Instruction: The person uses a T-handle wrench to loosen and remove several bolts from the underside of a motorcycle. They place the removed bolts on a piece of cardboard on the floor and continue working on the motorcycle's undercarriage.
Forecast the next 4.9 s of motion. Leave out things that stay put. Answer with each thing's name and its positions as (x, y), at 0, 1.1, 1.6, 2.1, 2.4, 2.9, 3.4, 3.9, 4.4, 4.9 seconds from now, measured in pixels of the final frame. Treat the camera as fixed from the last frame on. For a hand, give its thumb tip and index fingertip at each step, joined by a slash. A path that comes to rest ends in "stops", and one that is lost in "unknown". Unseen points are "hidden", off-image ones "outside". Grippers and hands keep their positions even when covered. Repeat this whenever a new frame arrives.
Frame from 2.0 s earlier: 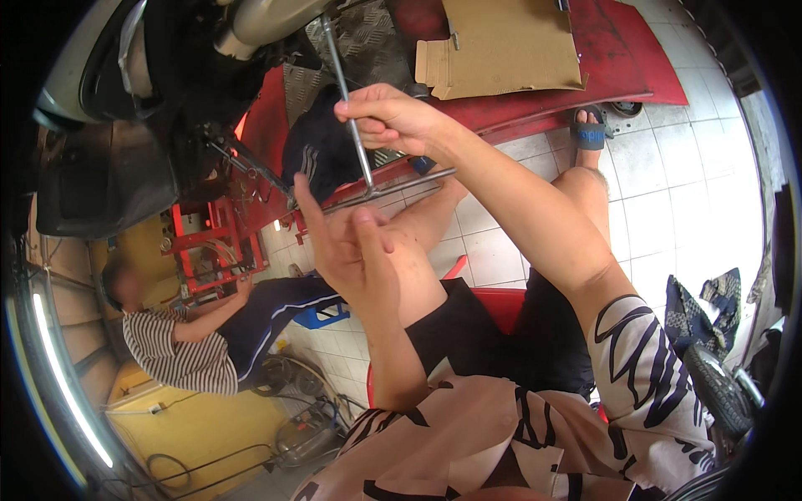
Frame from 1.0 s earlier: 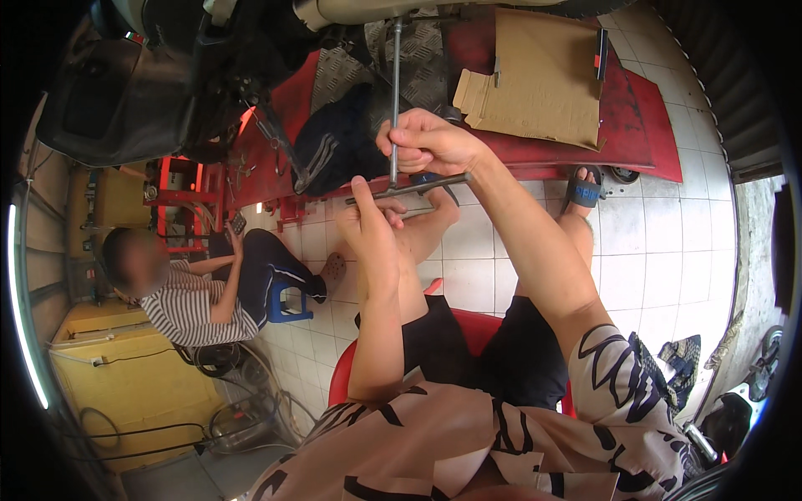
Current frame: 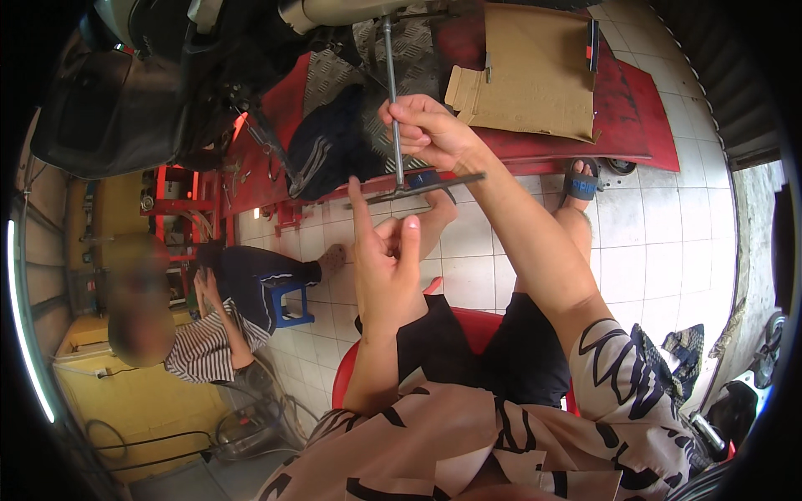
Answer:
steel T-handle socket wrench: (395, 119) (390, 119) (402, 122) (418, 116) (402, 113) (405, 124) stops
left hand: (429, 223)/(391, 181) (440, 246)/(403, 192) (439, 242)/(386, 193) (444, 243)/(407, 188) (442, 254)/(416, 195) (436, 239)/(380, 182) (430, 237)/(373, 184) (401, 214)/(410, 184) (372, 207)/(364, 179) (503, 311)/(514, 284)
right hand: (393, 105)/(390, 122) (393, 94)/(377, 103) (401, 96)/(391, 103) (413, 80)/(403, 91) (407, 83)/(389, 89) (402, 89)/(396, 102) (396, 85)/(393, 105) (395, 85)/(389, 105) (387, 94)/(387, 119) (390, 106)/(396, 132)

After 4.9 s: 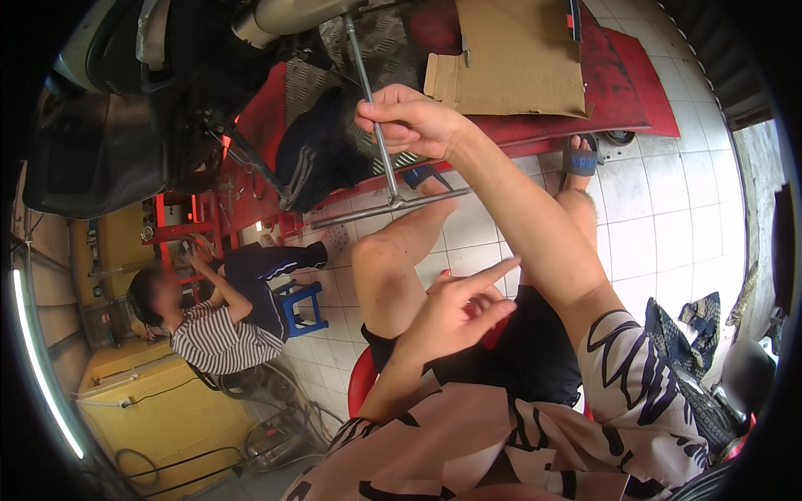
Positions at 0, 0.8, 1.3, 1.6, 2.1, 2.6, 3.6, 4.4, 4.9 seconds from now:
steel T-handle socket wrench: (376, 125) (492, 96) (488, 89) (482, 87) (481, 86) (436, 92) (437, 93) (450, 91) (451, 88)
small steel bolt: hidden hidden hidden (346, 21) (430, 63) (511, 60) stops
left hand: (506, 306)/(515, 276) (323, 25)/(334, 11) (337, 19)/(344, 13) (329, 17)/(335, 12) (433, 64)/(431, 64) (426, 181)/(466, 168) (419, 186)/(436, 174) (499, 218)/(439, 159) (500, 231)/(439, 178)
right hand: (362, 105)/(372, 130) (485, 76)/(502, 106) (479, 69)/(496, 102) (473, 67)/(489, 102) (466, 59)/(488, 93) (426, 64)/(437, 99) (433, 93)/(439, 121) (445, 67)/(441, 91) (444, 59)/(439, 79)

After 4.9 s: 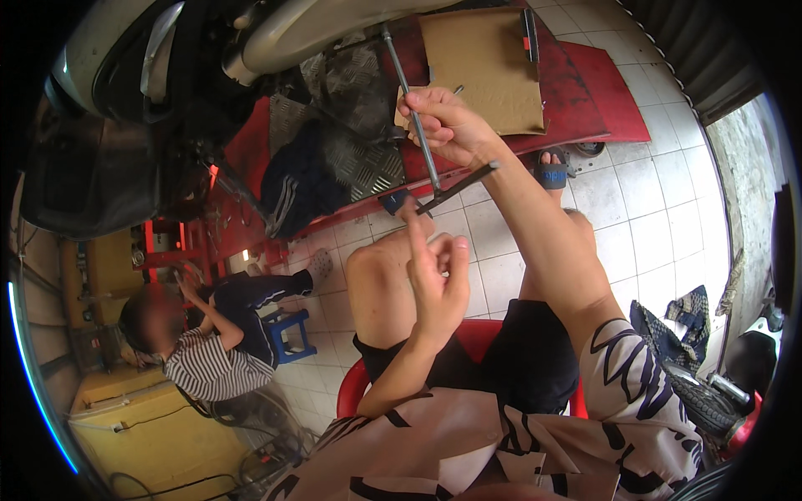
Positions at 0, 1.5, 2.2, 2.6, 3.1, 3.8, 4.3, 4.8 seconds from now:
steel T-handle socket wrench: (416, 120) (408, 124) (420, 125) (420, 124) (417, 123) (425, 124) (432, 119) (489, 116)
left hand: (466, 246)/(409, 202) (445, 237)/(404, 197) (478, 256)/(410, 191) (489, 253)/(430, 190) (453, 238)/(393, 194) (494, 255)/(449, 188) (476, 248)/(416, 193) (391, 108)/(402, 109)
right hand: (410, 94)/(406, 112) (403, 120)/(407, 142) (412, 100)/(412, 124) (411, 100)/(409, 121) (410, 97)/(408, 117) (419, 90)/(413, 108) (422, 86)/(415, 101) (477, 87)/(484, 104)

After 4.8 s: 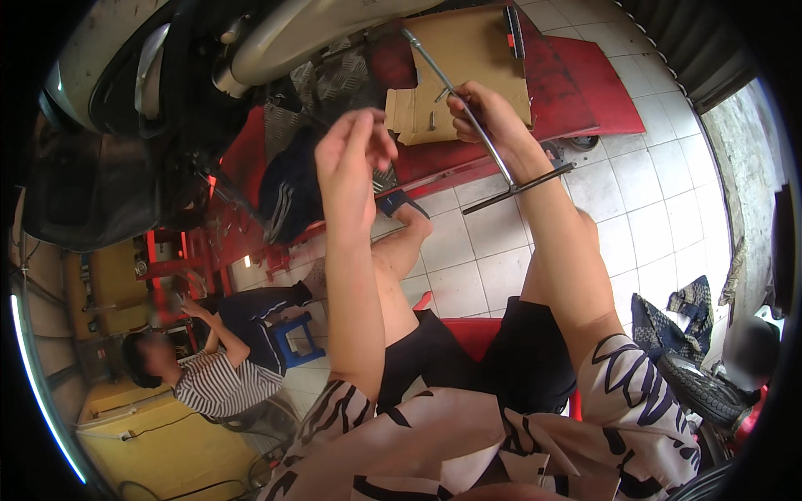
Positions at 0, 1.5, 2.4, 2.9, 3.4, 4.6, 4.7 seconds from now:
steel T-handle socket wrench: (470, 118) (509, 99) (497, 94) (484, 84) (476, 93) (473, 92) (468, 92)
left hand: (369, 117)/(381, 118) (527, 202)/(536, 163) (547, 173)/(525, 172) (460, 151)/(524, 133) (544, 217)/(544, 186) (520, 219)/(491, 148) (500, 215)/(444, 160)
right hand: (457, 89)/(465, 106) (489, 59)/(498, 82) (478, 50)/(479, 78) (489, 77)/(470, 91) (474, 77)/(462, 91) (471, 67)/(452, 81) (469, 66)/(450, 77)

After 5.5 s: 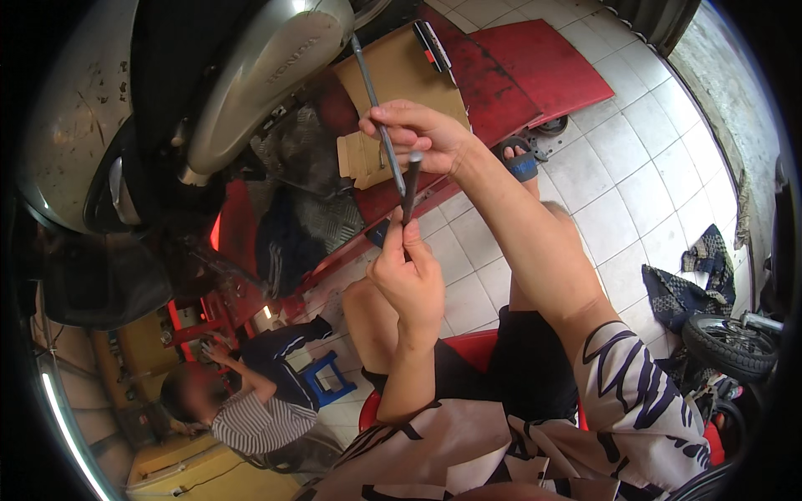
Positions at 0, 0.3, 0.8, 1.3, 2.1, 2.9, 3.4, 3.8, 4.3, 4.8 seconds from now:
steel T-handle socket wrench: (382, 130) (374, 135) (376, 137) (384, 130) (387, 131) (387, 135) (391, 135) (393, 132) (384, 138) (520, 77)
left hand: (411, 222)/(409, 209) (442, 220)/(412, 178) (442, 242)/(383, 203) (436, 239)/(397, 207) (452, 249)/(390, 207) (488, 254)/(438, 209) (486, 259)/(444, 209) (486, 254)/(444, 205) (499, 256)/(446, 192) (379, 110)/(386, 103)
right hand: (377, 109)/(372, 131) (367, 138)/(371, 159) (369, 118)/(372, 141) (376, 104)/(376, 127) (378, 102)/(375, 120) (375, 100)/(372, 117) (376, 95)/(371, 110) (379, 89)/(374, 106) (375, 92)/(371, 109) (488, 42)/(505, 67)

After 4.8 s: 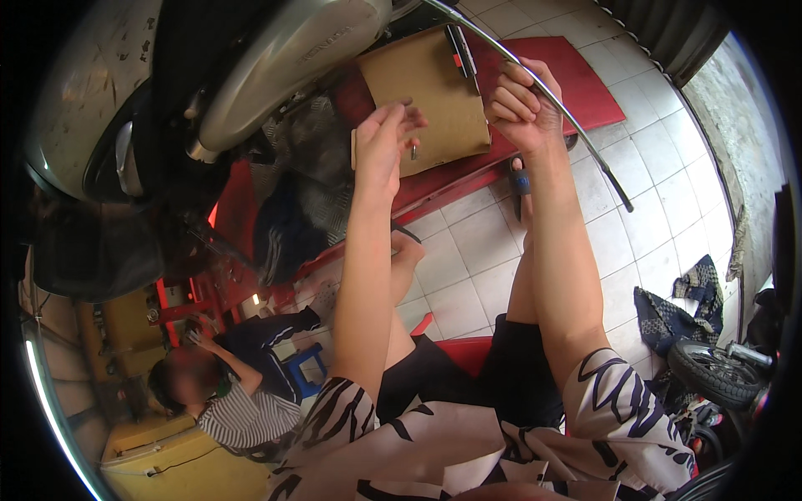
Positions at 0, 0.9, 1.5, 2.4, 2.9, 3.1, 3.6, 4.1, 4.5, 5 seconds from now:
steel T-handle socket wrench: (549, 95) (538, 92) (486, 104) (231, 173) (221, 208) (212, 222) (201, 231) (197, 260) (215, 257) hidden
small steel bolt: (406, 104) (415, 134) (415, 135) (415, 135) (415, 135) (415, 135) (415, 135) hidden hidden hidden
left hand: (403, 108)/(409, 102) (417, 139)/(403, 130) (506, 232)/(491, 225) (323, 249)/(322, 238) (291, 253)/(301, 244) (269, 273)/(268, 263) (261, 283)/(263, 274) (260, 271)/(265, 268) (266, 227)/(291, 238) (216, 236)/(233, 211)
right hand: (523, 57)/(535, 83) (522, 54)/(528, 78) (465, 84)/(475, 112) (218, 176)/(220, 161) (199, 201)/(196, 195) (204, 196)/(193, 197) (161, 282)/(162, 214) (166, 319)/(195, 299) (201, 307)/(223, 301) (273, 284)/(272, 271)

